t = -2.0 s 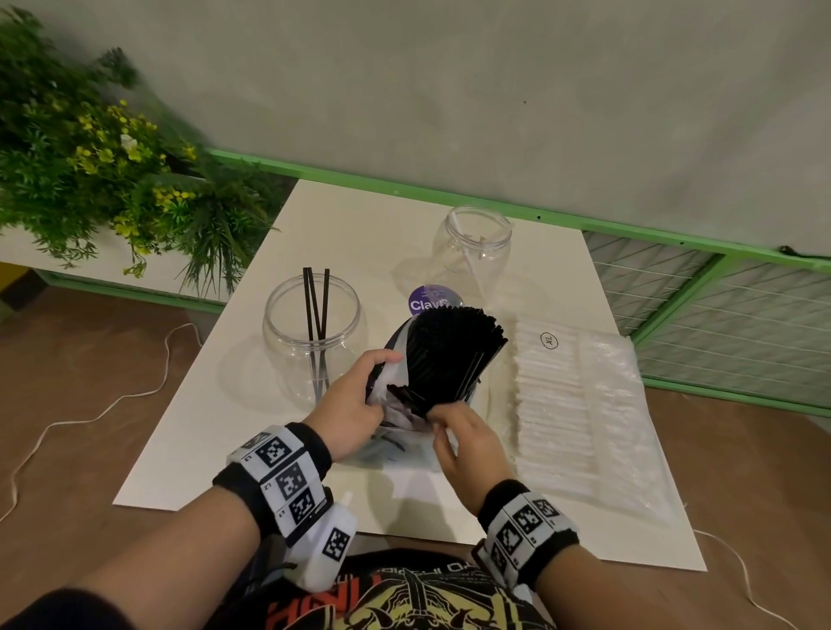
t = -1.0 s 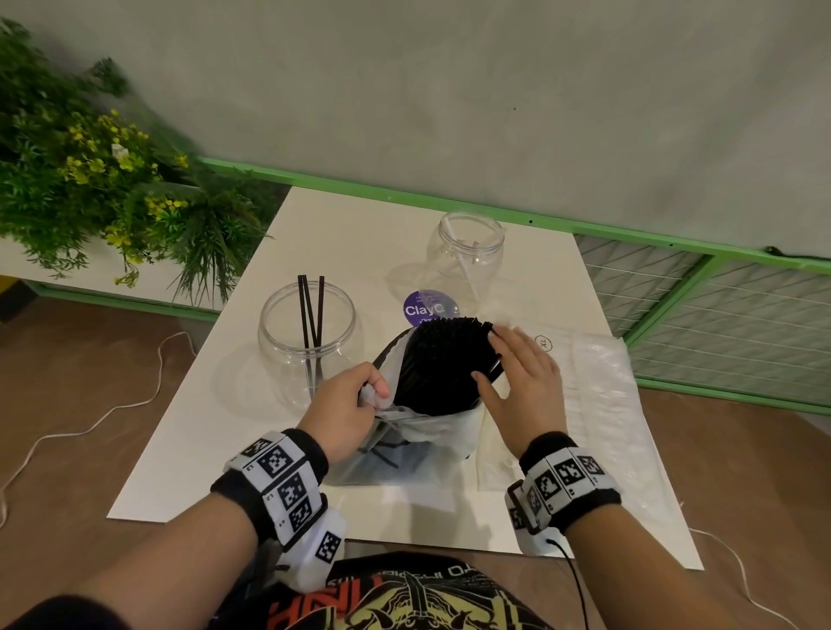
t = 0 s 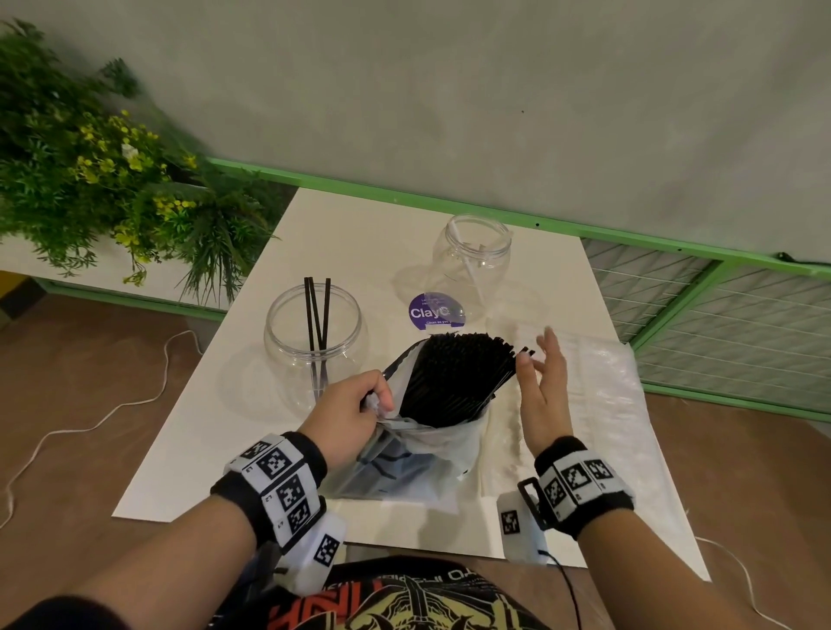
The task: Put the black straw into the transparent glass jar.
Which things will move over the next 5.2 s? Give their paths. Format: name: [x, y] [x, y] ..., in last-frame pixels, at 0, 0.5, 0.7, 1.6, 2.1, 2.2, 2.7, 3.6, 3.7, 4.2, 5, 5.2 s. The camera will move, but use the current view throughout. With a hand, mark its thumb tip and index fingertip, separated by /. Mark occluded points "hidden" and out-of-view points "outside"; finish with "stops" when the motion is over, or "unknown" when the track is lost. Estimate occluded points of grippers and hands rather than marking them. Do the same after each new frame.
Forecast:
plastic bag of black straws: [431, 413] [429, 392] [439, 375] [449, 391] [435, 394] [434, 393] [435, 396] [220, 432] [192, 420] [170, 389] [178, 383] [185, 382]
left hand: [365, 404]/[386, 411] [367, 415]/[385, 399] [384, 403]/[395, 358] [389, 415]/[389, 425] [391, 408]/[393, 376] [404, 420]/[396, 378] [432, 448]/[400, 402] [234, 488]/[213, 416] [202, 467]/[190, 408] [180, 414]/[158, 378] [155, 408]/[157, 355] [180, 415]/[166, 350]
right hand: [518, 353]/[541, 329] [424, 423]/[456, 369] [439, 414]/[464, 362] [441, 417]/[508, 339] [415, 424]/[481, 350] [413, 426]/[473, 356] [422, 447]/[456, 356] [199, 480]/[231, 394] [173, 461]/[208, 380] [141, 404]/[188, 338] [172, 390]/[220, 296] [177, 383]/[220, 303]

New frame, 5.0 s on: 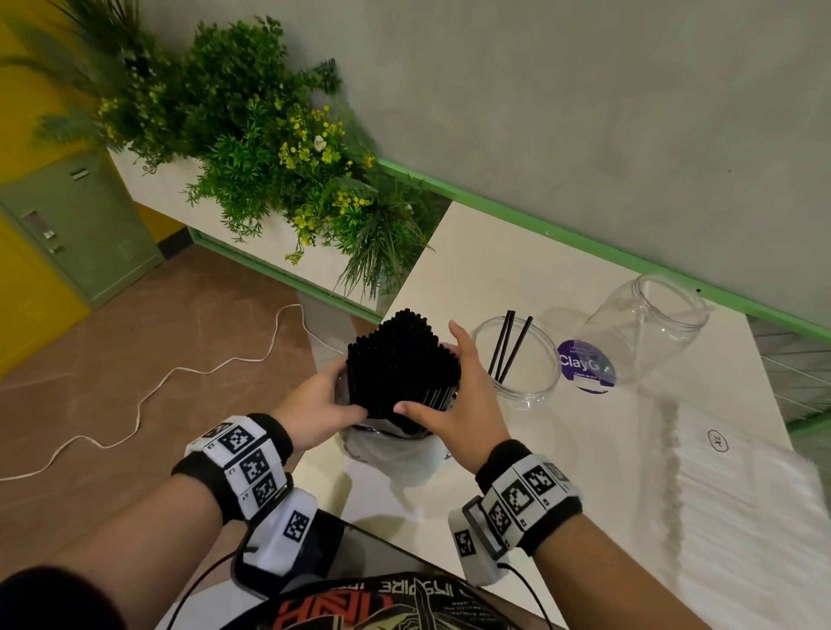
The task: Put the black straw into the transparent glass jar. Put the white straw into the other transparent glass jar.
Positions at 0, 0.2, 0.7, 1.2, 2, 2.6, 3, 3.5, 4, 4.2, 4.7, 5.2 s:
bunch of black straws: hidden hidden hidden [438, 388] [437, 391] [466, 362] [538, 322] [574, 320] [499, 369] [497, 365] [512, 364] [510, 359]
left hand: [375, 417]/[374, 361] [395, 430]/[379, 357] [394, 419]/[369, 364] [394, 437]/[377, 365] [392, 438]/[371, 371] [396, 439]/[379, 368] [389, 430]/[374, 369] [398, 435]/[380, 365] [390, 424]/[375, 366] stops
right hand: [396, 405]/[448, 322] [399, 399]/[447, 329] [396, 411]/[426, 349] [393, 402]/[423, 392] [413, 392]/[422, 389] [473, 315]/[476, 274] [583, 249]/[613, 212] [623, 262]/[644, 231] [508, 333]/[503, 315] [504, 326]/[501, 308] [532, 316]/[528, 303] [537, 306]/[528, 298]

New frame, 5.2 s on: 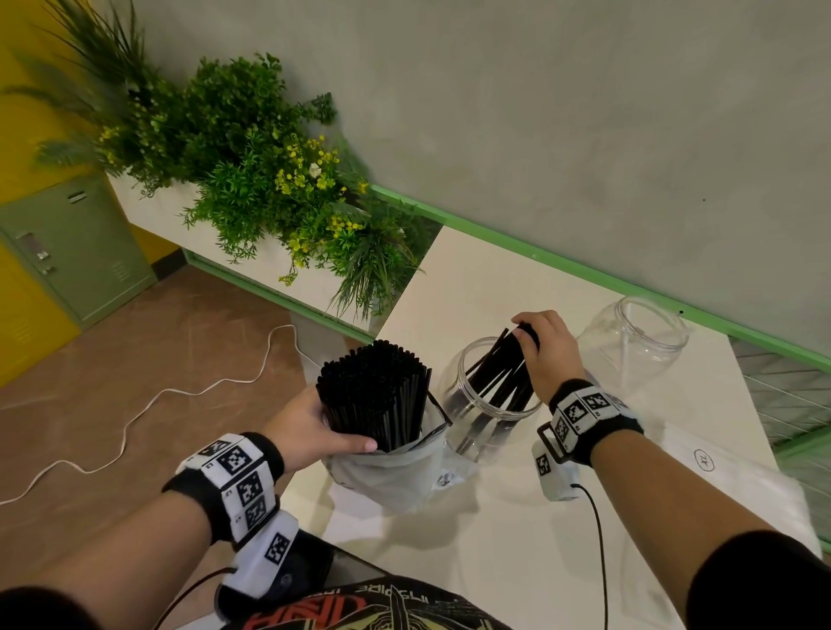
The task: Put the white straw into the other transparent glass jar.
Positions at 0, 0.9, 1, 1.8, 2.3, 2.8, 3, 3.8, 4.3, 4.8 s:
bunch of black straws: hidden hidden hidden hidden [437, 409] [465, 381] [470, 370] [518, 322] [554, 333] [497, 383]
right hand: [523, 327]/[515, 319] [515, 327]/[506, 320] [514, 327]/[506, 318] [372, 441]/[397, 385] [394, 421]/[423, 410] [475, 334]/[501, 308] [480, 322]/[512, 281] [551, 250]/[590, 207] [590, 281]/[632, 242] [503, 350]/[514, 338]

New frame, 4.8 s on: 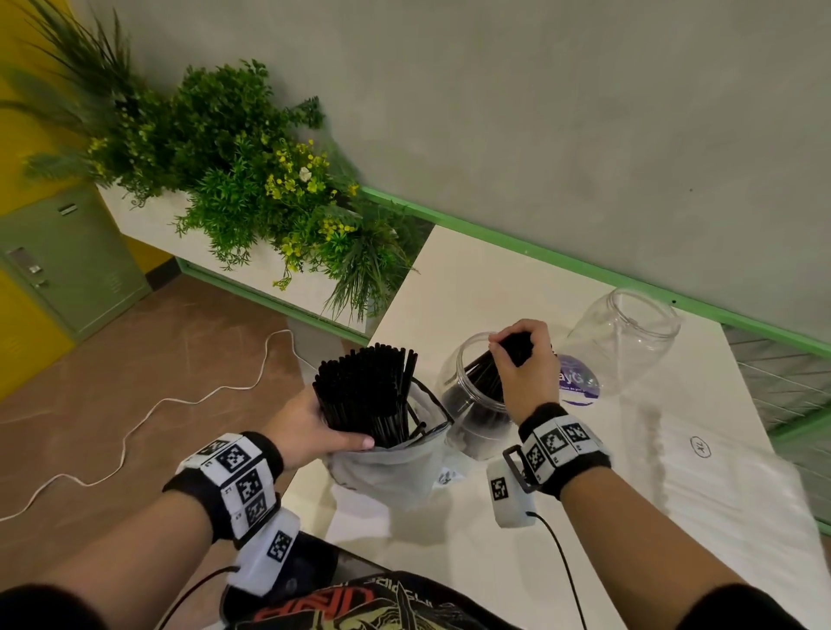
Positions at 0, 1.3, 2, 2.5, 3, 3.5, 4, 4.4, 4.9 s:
right hand: [495, 345]/[506, 332] [481, 390]/[472, 365] [479, 329]/[463, 318] [510, 313]/[505, 308] [529, 367]/[538, 348] [536, 343]/[529, 344] [507, 348]/[507, 317] [488, 353]/[481, 317] [497, 336]/[498, 326]

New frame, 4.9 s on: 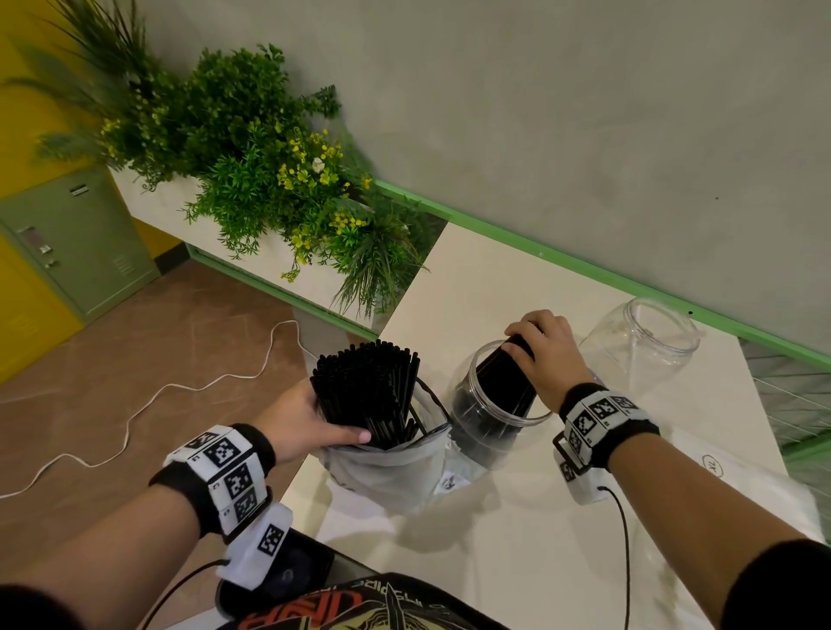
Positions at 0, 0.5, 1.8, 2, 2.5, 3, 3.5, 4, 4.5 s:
bunch of black straws: [501, 384] [520, 377] [520, 377] [520, 377] [520, 377] hidden hidden hidden hidden
bunch of black straws: hidden hidden [446, 398] [443, 402] [455, 384] [480, 353] [500, 339] [523, 342] [547, 338]
left hand: [373, 441]/[357, 376] [374, 437]/[359, 384] [383, 439]/[363, 384] [375, 436]/[360, 383] [379, 434]/[362, 386] [389, 431]/[365, 378] [384, 433]/[363, 377] [386, 435]/[362, 378] [382, 427]/[361, 375]
right hand: [509, 344]/[511, 333] [411, 441]/[426, 396] [421, 381]/[430, 379] [419, 384]/[433, 391] [443, 355]/[458, 327] [502, 294]/[520, 250] [531, 270]/[553, 224] [553, 273]/[577, 226] [587, 267]/[618, 215]

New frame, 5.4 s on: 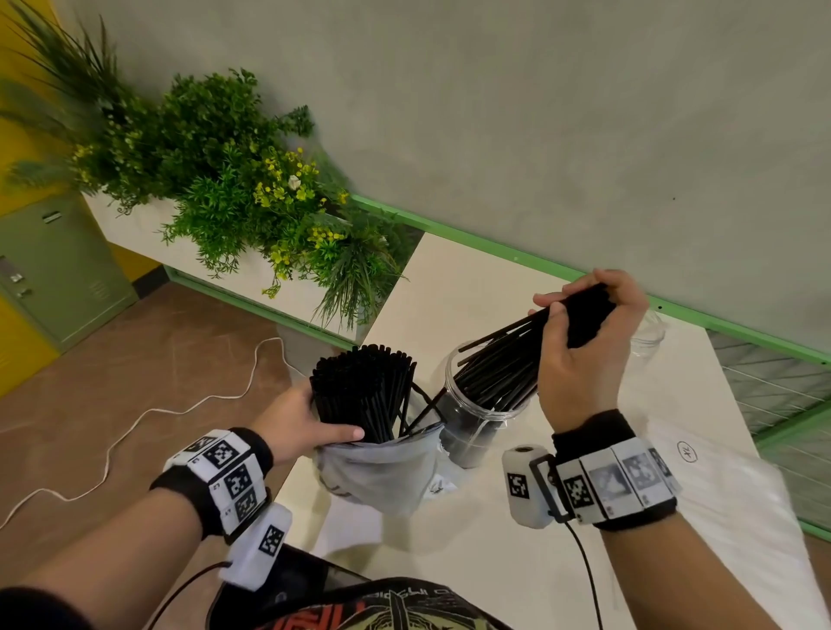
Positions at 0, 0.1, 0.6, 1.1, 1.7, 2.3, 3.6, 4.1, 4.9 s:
bunch of black straws: [530, 348] [524, 354] [505, 366] [477, 390] [483, 383] [484, 372] stops
right hand: [565, 308]/[597, 274] [559, 313]/[588, 281] [535, 323]/[560, 293] [475, 372]/[476, 358] [518, 361]/[509, 349] [498, 320]/[499, 295] [504, 362]/[497, 351] [425, 420]/[458, 350] [380, 403]/[402, 389]

